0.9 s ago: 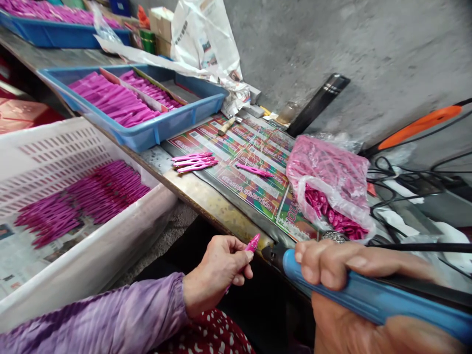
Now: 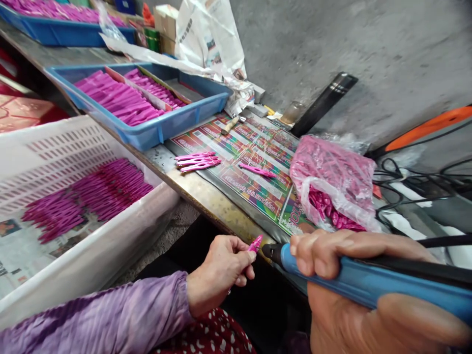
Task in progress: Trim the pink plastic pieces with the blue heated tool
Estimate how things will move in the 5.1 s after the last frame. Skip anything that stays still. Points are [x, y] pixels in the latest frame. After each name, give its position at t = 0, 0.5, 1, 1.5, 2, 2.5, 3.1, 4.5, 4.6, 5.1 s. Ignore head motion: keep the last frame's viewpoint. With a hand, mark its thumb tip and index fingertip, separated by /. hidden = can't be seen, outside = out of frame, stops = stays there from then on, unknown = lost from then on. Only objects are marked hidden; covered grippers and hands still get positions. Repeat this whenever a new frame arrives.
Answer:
blue heated tool: [371, 281] [357, 271] [354, 258] [405, 306] [445, 304] [468, 300] outside [432, 273] [432, 272] [427, 272]
pink plastic piece: [254, 245] [255, 245] [255, 246] [249, 238] [213, 159] hidden hidden hidden hidden hidden
pink plastic piece: [257, 171] [257, 171] [257, 171] [257, 171] [257, 171] [288, 169] [298, 171] [301, 226] stops
left hand: [254, 254]/[252, 259] [255, 253]/[253, 260] [253, 253]/[252, 259] [241, 238]/[240, 248] [217, 169]/[216, 173] [266, 171]/[264, 174] [266, 178]/[266, 179] [274, 228]/[264, 234] stops
right hand: [440, 303]/[357, 256] [408, 294]/[347, 252] [369, 255]/[324, 236] outside/[404, 280] outside/[406, 273] outside/[409, 270] [467, 274]/[414, 254] outside/[418, 251] outside/[423, 254] outside/[426, 256]

